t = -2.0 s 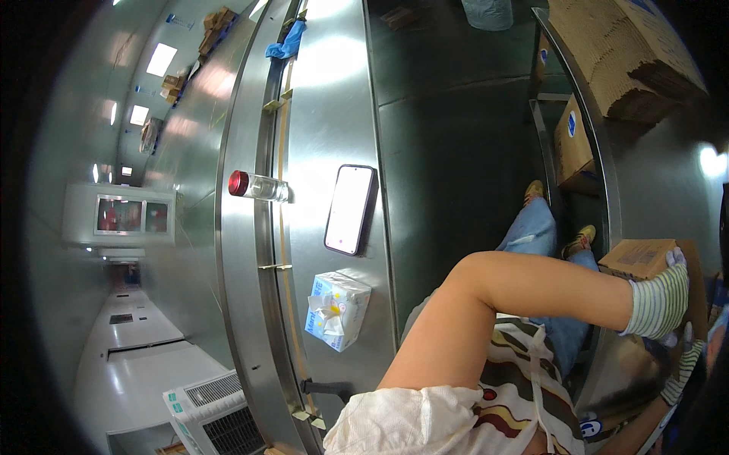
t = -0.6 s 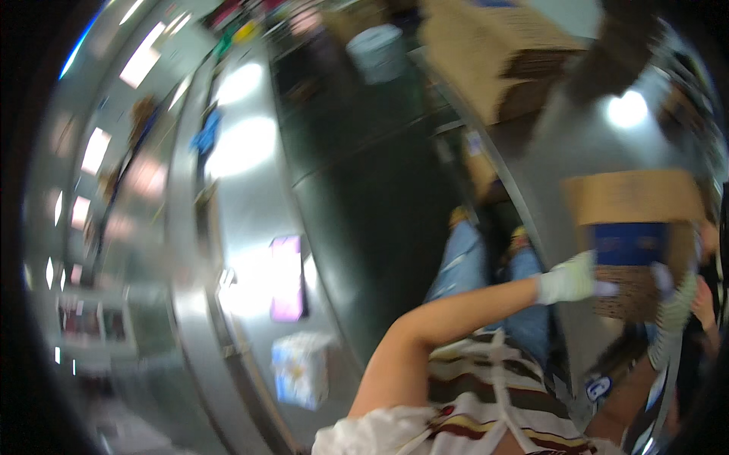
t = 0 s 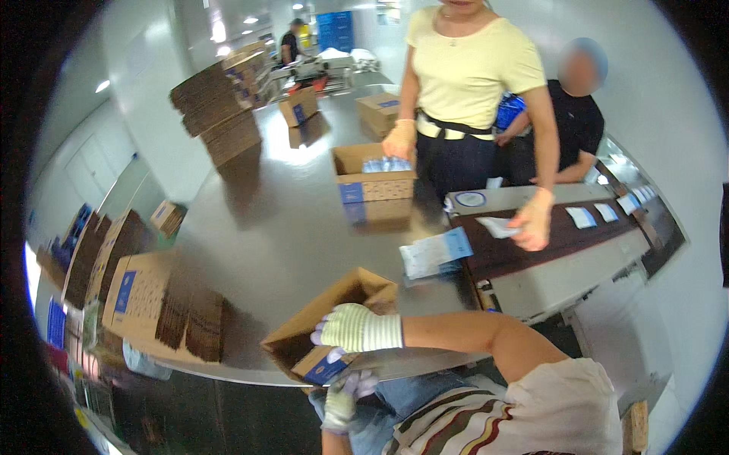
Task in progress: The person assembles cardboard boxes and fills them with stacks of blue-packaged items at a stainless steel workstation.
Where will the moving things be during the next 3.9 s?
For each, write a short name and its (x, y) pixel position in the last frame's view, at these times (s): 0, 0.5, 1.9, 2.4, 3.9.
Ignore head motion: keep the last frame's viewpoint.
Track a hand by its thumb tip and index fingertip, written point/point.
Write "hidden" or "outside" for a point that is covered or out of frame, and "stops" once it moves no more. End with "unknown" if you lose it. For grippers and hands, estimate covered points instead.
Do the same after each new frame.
brown cardboard box with blue label: (330, 324) (322, 314) (293, 320) (297, 319) (291, 320)
stack of blue and white packets: hidden hidden (435, 261) (435, 261) (428, 277)
left hand: (357, 375)/(363, 372) (343, 382)/(323, 368) (336, 355)/(323, 369) (338, 361)/(318, 349) (336, 365)/(319, 349)
right hand: (329, 358)/(320, 336) (317, 337)/(331, 327) (297, 307)/(298, 314) (296, 304)/(290, 304) (440, 283)/(430, 260)

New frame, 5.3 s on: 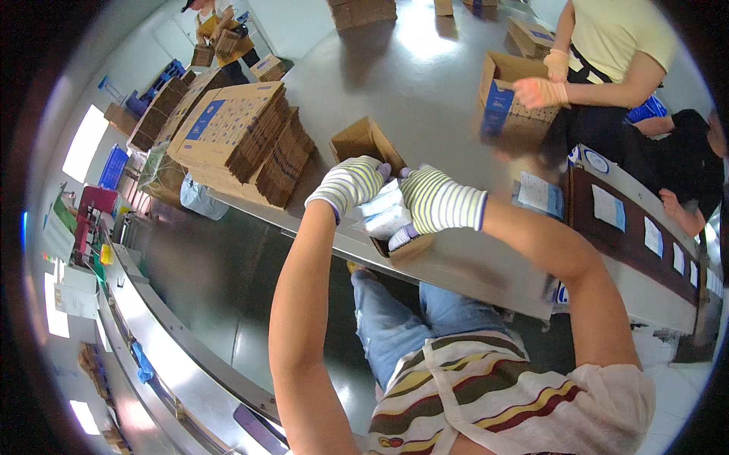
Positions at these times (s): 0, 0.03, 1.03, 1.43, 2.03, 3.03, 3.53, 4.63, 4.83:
brown cardboard box with blue label: (380, 188) (380, 188) (381, 193) (378, 195) (382, 190) (407, 203) (417, 207) (387, 198) (393, 200)
stack of blue and white packets: (385, 209) (387, 208) (410, 229) (409, 232) hidden hidden (418, 234) (396, 258) (402, 252)
stack of blue and white packets: (540, 193) (540, 193) (540, 193) (540, 193) (506, 229) (400, 154) (407, 159) (407, 240) (414, 232)
left hand: (387, 166)/(377, 173) (387, 167)/(378, 173) (408, 224)/(394, 220) (409, 226)/(396, 220) (413, 228)/(401, 222) (422, 217)/(415, 196) (413, 143)/(409, 131) (409, 214)/(404, 195) (413, 214)/(405, 195)
right hand: (399, 247)/(395, 196) (399, 247)/(395, 194) (492, 214)/(497, 191) (578, 178)/(573, 168) (520, 244)/(510, 201) (404, 173)/(392, 169) (430, 200)/(414, 158) (433, 266)/(432, 236) (500, 213)/(504, 196)

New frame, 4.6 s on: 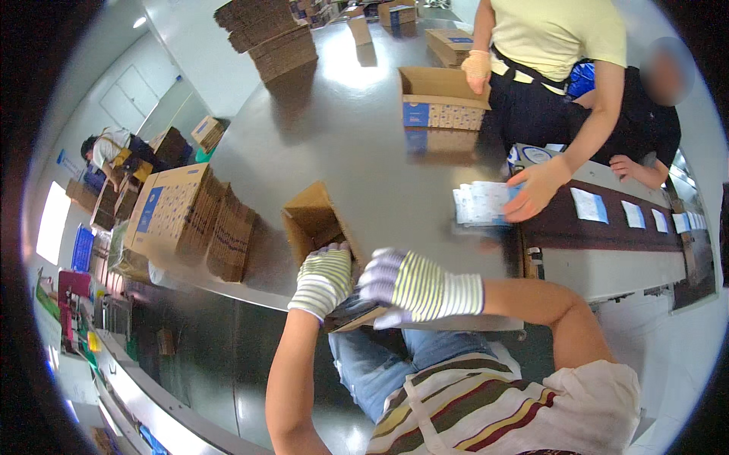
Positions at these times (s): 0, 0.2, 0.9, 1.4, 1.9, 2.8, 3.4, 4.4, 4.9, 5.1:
brown cardboard box with blue label: (330, 256) (336, 256) (337, 258) (338, 258) (339, 258) (339, 258) (337, 258) (335, 270) (328, 261) (322, 264)
stack of blue and white packets: (353, 311) (357, 303) (354, 308) (352, 310) (350, 311) (352, 310) (354, 306) (369, 300) (366, 302) hidden
stack of blue and white packets: hidden hidden (493, 210) (493, 210) (493, 210) (493, 210) (488, 211) (305, 215) (318, 233) (318, 233)
right hand: (382, 317)/(372, 290) (439, 247)/(440, 229) (418, 293)/(419, 263) (418, 291)/(420, 264) unknown

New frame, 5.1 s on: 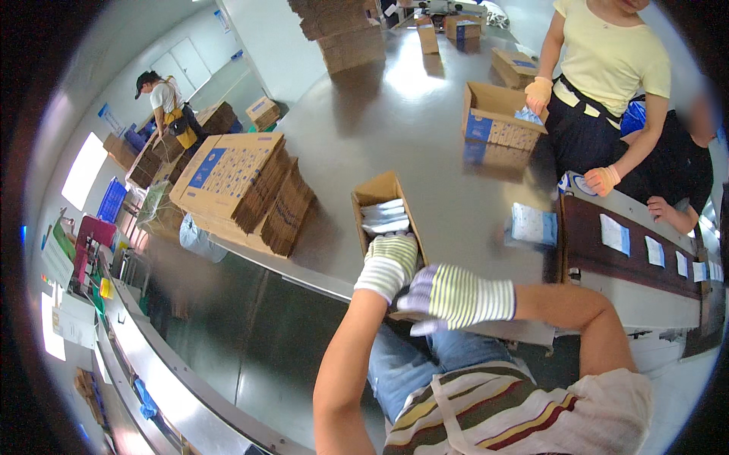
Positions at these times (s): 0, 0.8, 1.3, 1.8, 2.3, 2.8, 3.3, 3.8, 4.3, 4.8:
brown cardboard box with blue label: (393, 243) (423, 249) (430, 42) stops
brown cardboard box with blue label: (228, 173) (228, 173) (228, 173) (228, 173) (228, 173) (228, 173) (228, 173) (310, 229) (391, 288) (391, 266)
stack of blue and white packets: (385, 217) (415, 242) hidden hidden hidden hidden hidden hidden hidden hidden
left hand: (412, 255)/(406, 240) (409, 239)/(408, 217) (371, 332)/(367, 324) (389, 355)/(383, 348) (389, 355)/(385, 349) (282, 248)/(274, 226) (240, 206)/(234, 188) (264, 322)/(262, 308) (300, 293)/(286, 284) (344, 294)/(326, 251)
right hand: (416, 330)/(402, 303) (402, 324)/(400, 312) (415, 226)/(411, 185) (425, 291)/(426, 262) (426, 290)/(426, 262) (428, 289)/(428, 264) (426, 289)/(427, 265) (466, 206)/(457, 197) (485, 229)/(467, 228) (449, 252)/(449, 233)

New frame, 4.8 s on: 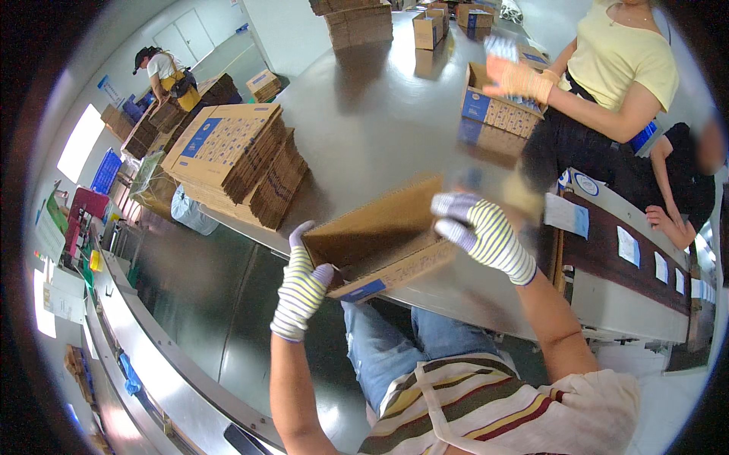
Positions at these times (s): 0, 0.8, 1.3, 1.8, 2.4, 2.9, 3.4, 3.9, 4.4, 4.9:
brown cardboard box with blue label: (378, 241) (378, 231) (373, 191) (387, 242) (401, 219) (398, 205) (382, 208) (394, 202) (384, 213) (381, 216)
stack of blue and white packets: (566, 215) (566, 215) (566, 215) (566, 215) (566, 215) (534, 221) (480, 215) (401, 219) (394, 263) hidden
left hand: (330, 269)/(314, 223) (405, 241)/(387, 217) (361, 249)/(337, 224) (383, 294)/(387, 281) (377, 306)/(384, 283) (397, 290)/(399, 243) (402, 284)/(405, 243) (419, 282)/(419, 261) (395, 228)/(390, 224) (397, 251)/(390, 245)
right hand: (438, 232)/(439, 213) (411, 214)/(412, 206) (439, 236)/(452, 188) (391, 261)/(389, 232) (421, 248)/(414, 218) (523, 219)/(523, 205) (465, 241)/(461, 198) (404, 243)/(391, 214) (400, 292)/(404, 252) (415, 277)/(417, 258)

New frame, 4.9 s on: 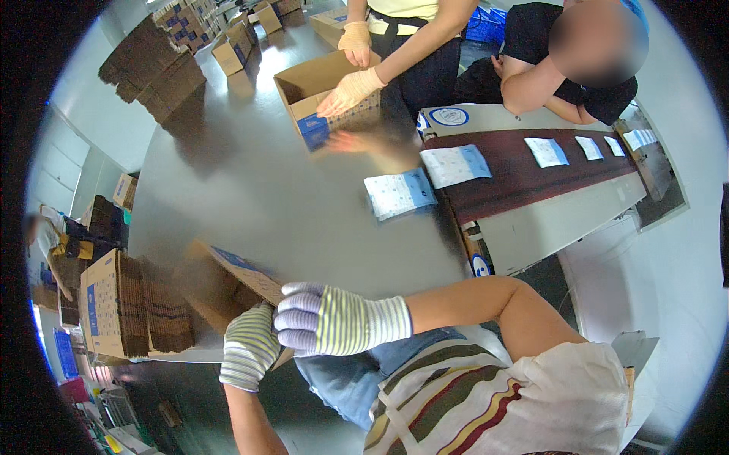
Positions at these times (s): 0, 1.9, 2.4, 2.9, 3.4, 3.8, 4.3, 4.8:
brown cardboard box with blue label: (245, 298) (262, 302) (262, 297) (245, 312) (256, 301) (254, 305) (257, 303) (276, 321)
stack of blue and white packets: hidden hidden (293, 326) (280, 341) (290, 337) (290, 342) (289, 338) (301, 347)
stack of blue and white packets: (399, 193) (209, 311) (235, 303) (264, 321) (282, 321) (283, 326) (281, 323) hidden
stack of blue and white packets: hidden (401, 192) (401, 192) (401, 192) (401, 192) (401, 192) (392, 237) (259, 254)
left hand: (280, 319)/(272, 315) (301, 316)/(292, 314) (210, 258)/(208, 257) (260, 289)/(261, 284) (272, 303)/(257, 290) (272, 304)/(257, 292) (271, 309)/(257, 298) (291, 305)/(273, 289)
right hand: (300, 347)/(287, 332) (238, 325)/(210, 273) (277, 311)/(234, 268) (294, 366)/(288, 358) (338, 283)/(324, 263) (412, 152)/(408, 143) (393, 246)/(383, 216) (272, 285)/(242, 225)

